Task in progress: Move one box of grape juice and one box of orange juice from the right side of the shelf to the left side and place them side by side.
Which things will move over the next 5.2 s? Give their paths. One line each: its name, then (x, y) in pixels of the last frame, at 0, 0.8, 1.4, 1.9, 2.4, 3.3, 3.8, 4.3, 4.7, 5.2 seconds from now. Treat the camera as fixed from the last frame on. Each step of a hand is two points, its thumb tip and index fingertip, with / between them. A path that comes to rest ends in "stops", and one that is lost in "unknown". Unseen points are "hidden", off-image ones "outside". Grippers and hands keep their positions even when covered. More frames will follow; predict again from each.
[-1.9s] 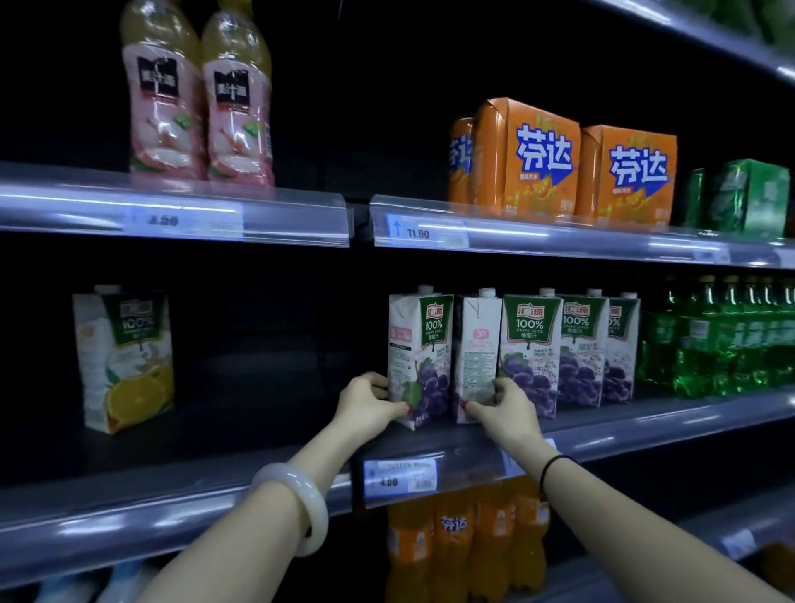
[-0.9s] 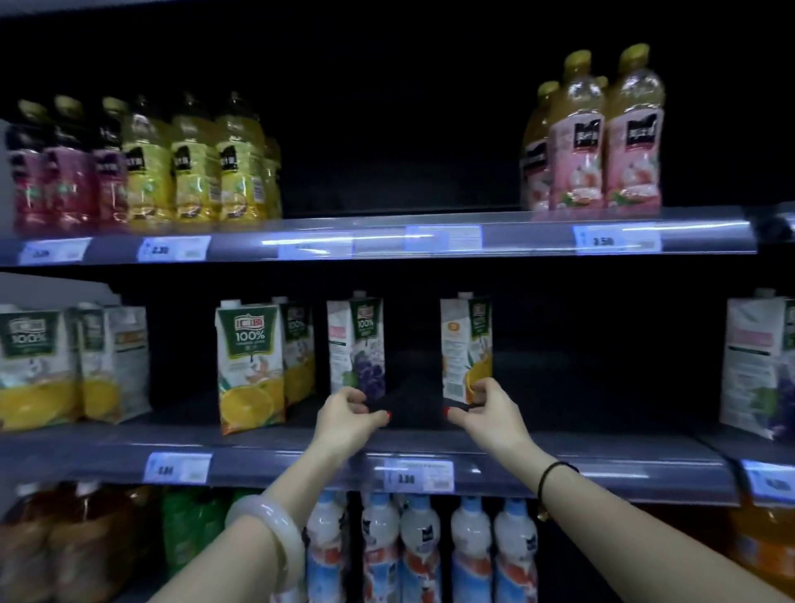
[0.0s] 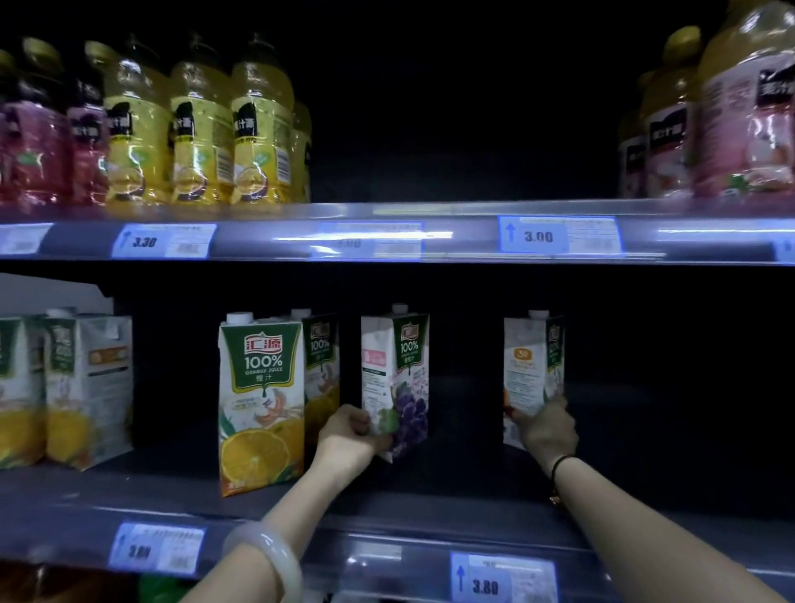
orange juice carton: (534, 379) (519, 407) (400, 418) (325, 410) stops
grape juice carton: (395, 383) (395, 383) (395, 383) (395, 383) (395, 383) (395, 383) (399, 381) (397, 383) (399, 387) (431, 396)
left hand: (387, 439)/(368, 425) (390, 491)/(381, 491) (327, 515)/(316, 503) (297, 515)/(292, 502) (308, 503)/(296, 484) (414, 479)/(402, 476) (424, 495)/(395, 493) (427, 496)/(401, 499) stops
right hand: (515, 411)/(547, 398) (506, 448)/(525, 430) (384, 468)/(402, 448) (307, 462)/(336, 434) (361, 469)/(383, 452) (435, 442)/(446, 418) (405, 423)/(411, 401) (400, 419)/(409, 409) (406, 423)/(414, 395) (432, 433)/(443, 396)

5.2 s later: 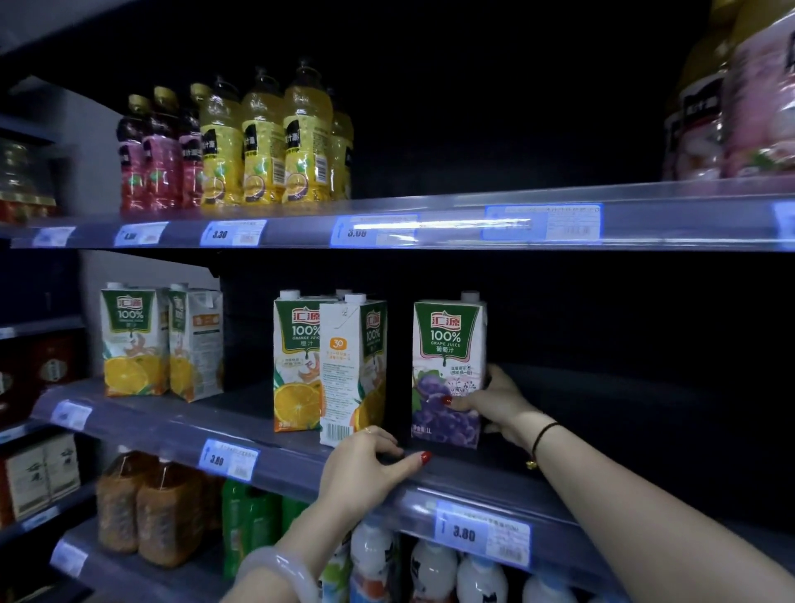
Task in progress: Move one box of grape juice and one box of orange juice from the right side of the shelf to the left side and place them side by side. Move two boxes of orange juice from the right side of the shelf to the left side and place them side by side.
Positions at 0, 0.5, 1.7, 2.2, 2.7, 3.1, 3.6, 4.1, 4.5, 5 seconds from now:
grape juice carton: (448, 372) (599, 398) outside outside outside stops
left hand: (427, 452)/(407, 455) (532, 471)/(505, 443) outside outside/(780, 526) outside/(774, 527) (746, 602)/(694, 524) outside/(424, 596) (119, 508)/(115, 498) (70, 422)/(75, 407) (117, 370)/(105, 352)
right hand: (446, 404)/(463, 374) (600, 450)/(630, 411) outside outside outside outside (583, 577)/(597, 538) (193, 484)/(238, 451) (137, 421)/(175, 405) (179, 367)/(232, 352)

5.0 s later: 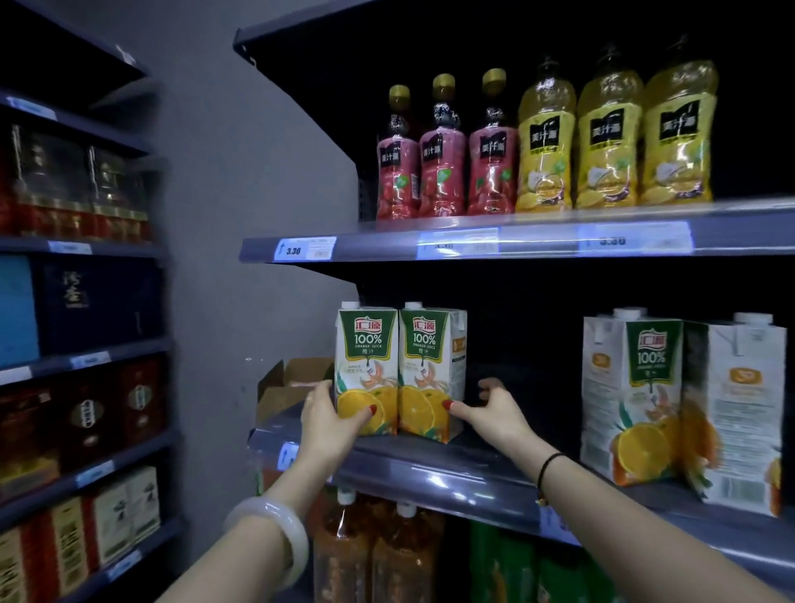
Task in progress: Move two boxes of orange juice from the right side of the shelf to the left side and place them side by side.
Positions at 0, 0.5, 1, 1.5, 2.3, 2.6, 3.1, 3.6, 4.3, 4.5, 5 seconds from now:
orange juice carton: (735, 416) (735, 416) (735, 416) (735, 416) (735, 416) (735, 416) (735, 416) (729, 413) (719, 410) (708, 410) (718, 414)
orange juice carton: (634, 398) (634, 398) (634, 398) (634, 398) (634, 398) (634, 398) (634, 398) (632, 399) (623, 398) stops
left hand: (369, 407)/(340, 384) (368, 393)/(352, 382) (366, 398)/(360, 381) (367, 403)/(365, 385) (385, 419)/(361, 395) (509, 476)/(487, 455) (627, 468)/(583, 435) (634, 443)/(578, 403) (625, 433)/(585, 403) stops
right hand: (445, 403)/(480, 382) (430, 400)/(452, 386) (450, 416)/(466, 391) (450, 417)/(469, 394) (505, 439)/(527, 423) (618, 485)/(633, 461) (764, 478)/(781, 452) (727, 456)/(735, 438) (718, 435)/(756, 443) (719, 444)/(766, 423) (692, 463)/(765, 441)

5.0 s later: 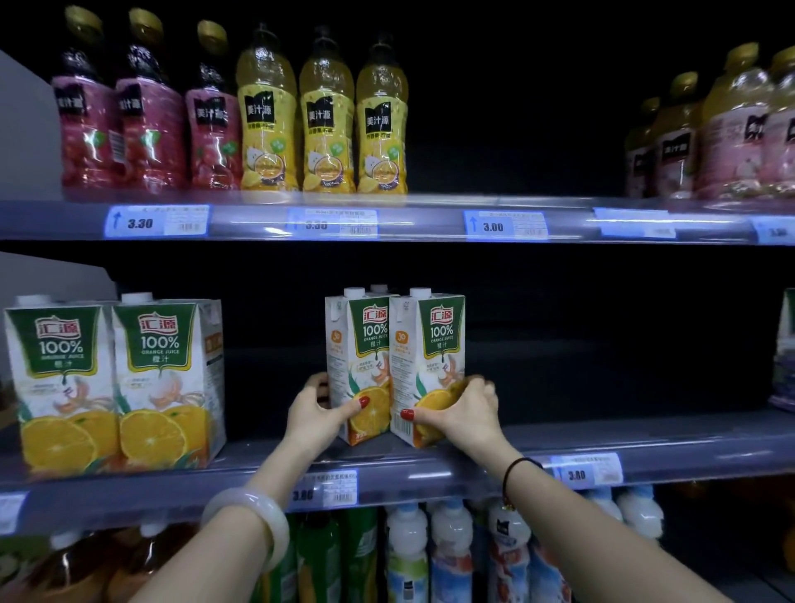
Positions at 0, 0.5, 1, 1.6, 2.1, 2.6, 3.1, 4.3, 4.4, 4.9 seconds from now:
orange juice carton: (427, 369) (434, 371) (412, 372) (368, 375) (353, 376) (339, 375) (339, 375) (331, 377) stops
orange juice carton: (359, 367) (353, 370) (335, 376) (292, 376) (278, 376) (254, 377) stops
left hand: (361, 400)/(334, 375) (342, 402)/(321, 375) (315, 413)/(311, 385) (261, 411)/(278, 386) (241, 409)/(238, 384) (251, 413)/(231, 395) (317, 412)/(296, 397) (439, 447)/(415, 436) (440, 446)/(415, 434) (442, 445)/(416, 429)
right hand: (402, 414)/(457, 384) (423, 400)/(455, 384) (411, 402)/(423, 388) (364, 404)/(380, 389) (351, 404)/(362, 391) (336, 405)/(351, 390) (353, 410)/(365, 391) (404, 385)/(421, 353) (397, 380)/(418, 348) (372, 385)/(387, 357)

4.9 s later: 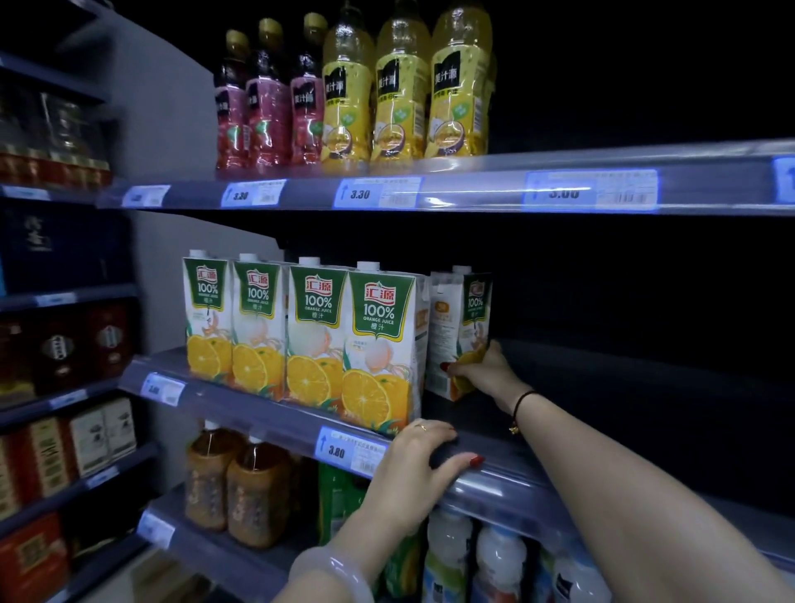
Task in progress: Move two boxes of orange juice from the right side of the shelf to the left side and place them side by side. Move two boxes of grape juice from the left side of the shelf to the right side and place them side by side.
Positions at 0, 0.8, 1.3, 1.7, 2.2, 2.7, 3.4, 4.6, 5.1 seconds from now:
orange juice carton: (460, 333) (481, 343) (481, 345) (486, 360) (457, 368) (456, 367) (456, 367) hidden hidden
left hand: (479, 453)/(461, 428) (478, 453)/(461, 429) (479, 451)/(462, 429) (471, 452)/(459, 425) (421, 488)/(419, 435) (432, 504)/(437, 468) outside outside outside
right hand: (441, 371)/(471, 347) (473, 366)/(497, 356) (471, 375)/(492, 356) (476, 392)/(494, 359) (448, 399)/(483, 375) (494, 461)/(519, 429) outside outside outside

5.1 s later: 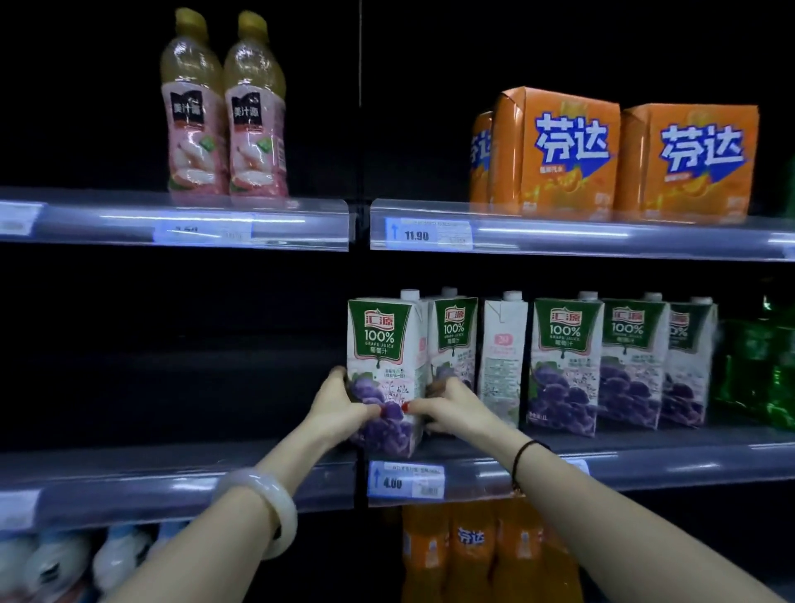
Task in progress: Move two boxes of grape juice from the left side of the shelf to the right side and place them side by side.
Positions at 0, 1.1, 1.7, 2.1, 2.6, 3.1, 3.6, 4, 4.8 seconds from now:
grape juice carton: (386, 375) (364, 374) stops
grape juice carton: (452, 348) (442, 361) (442, 362) (437, 363) (434, 362) (443, 376) stops
left hand: (378, 411)/(364, 379) (374, 411)/(342, 381) (375, 408)/(342, 379) (374, 406)/(341, 379) (378, 406)/(343, 377) (376, 406)/(343, 377) (371, 415)/(344, 383) (424, 414)/(379, 392) (542, 394)/(512, 369)
right hand: (402, 406)/(408, 397) (434, 394)/(448, 381) (443, 408)/(475, 381) (451, 397)/(474, 378) (436, 390)/(452, 373) (447, 407)/(462, 387) (470, 419)/(481, 401) (541, 414)/(546, 397) (581, 396)/(591, 367)

